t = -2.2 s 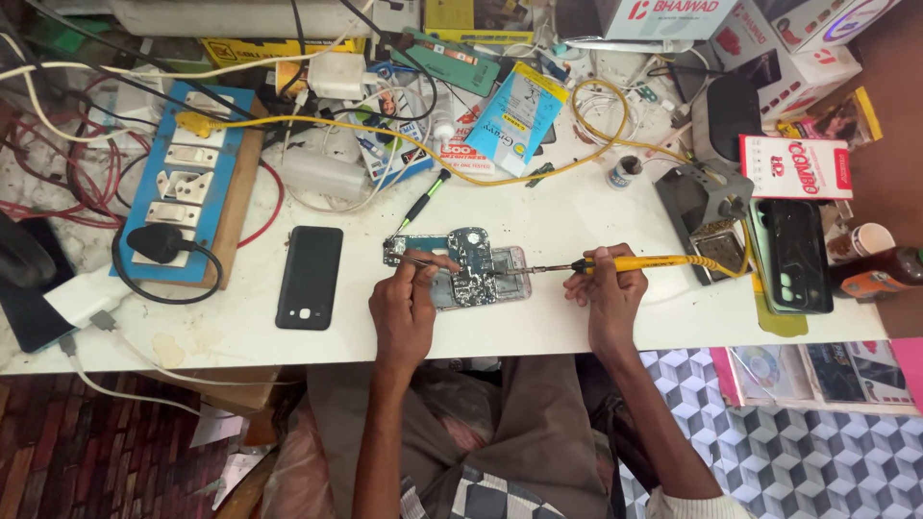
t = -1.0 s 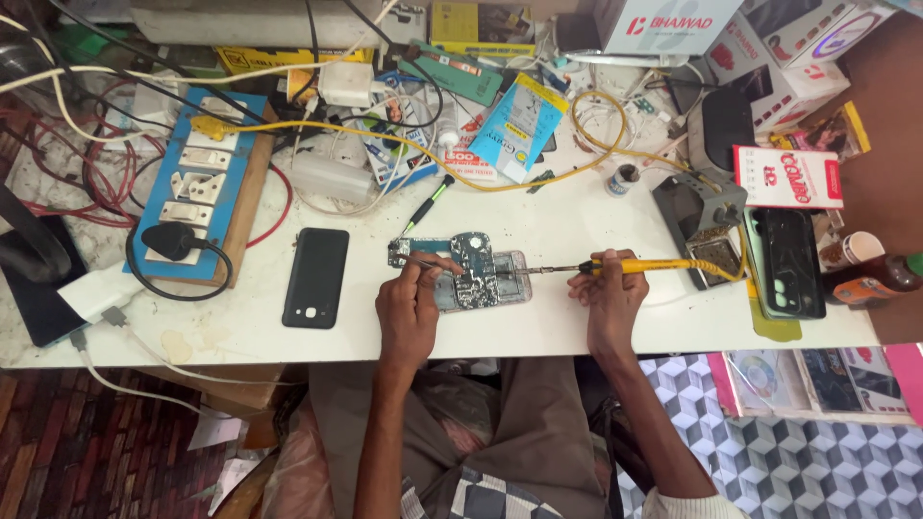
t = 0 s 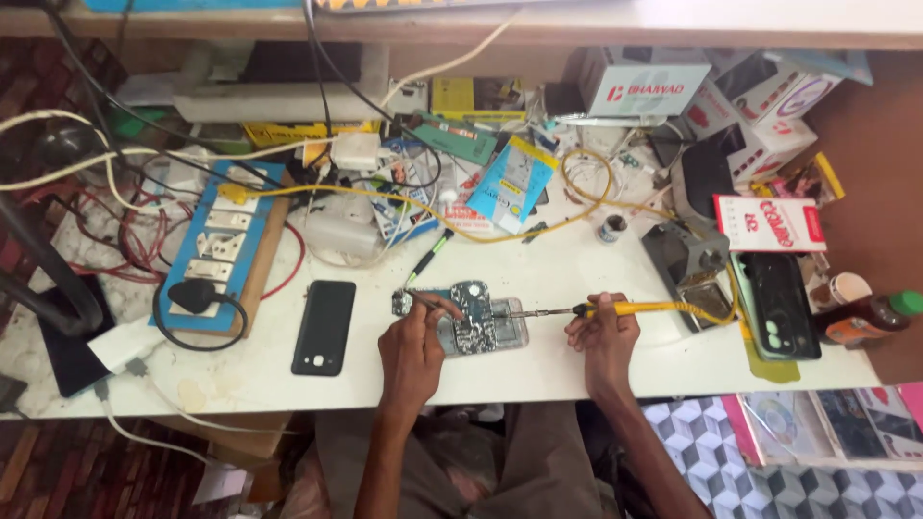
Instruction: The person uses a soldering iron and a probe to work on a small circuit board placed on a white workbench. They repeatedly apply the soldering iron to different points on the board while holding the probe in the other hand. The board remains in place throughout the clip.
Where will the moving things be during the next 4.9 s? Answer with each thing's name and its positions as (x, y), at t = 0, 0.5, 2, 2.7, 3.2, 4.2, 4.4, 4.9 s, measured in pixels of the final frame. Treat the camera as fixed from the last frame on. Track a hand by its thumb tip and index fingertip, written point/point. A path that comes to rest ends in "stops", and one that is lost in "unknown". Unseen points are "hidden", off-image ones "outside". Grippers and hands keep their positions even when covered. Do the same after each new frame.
yellow soldering iron: (591, 310) (578, 313) stops
left hand: (435, 309)/(450, 310) (429, 309)/(440, 311) (422, 313)/(439, 304) (428, 313)/(443, 314) (429, 312)/(443, 314) (457, 414)/(469, 412) (454, 399)/(466, 397) (447, 307)/(456, 308)
right hand: (606, 294)/(590, 300) (589, 297)/(575, 305) (585, 298)/(575, 309) stops

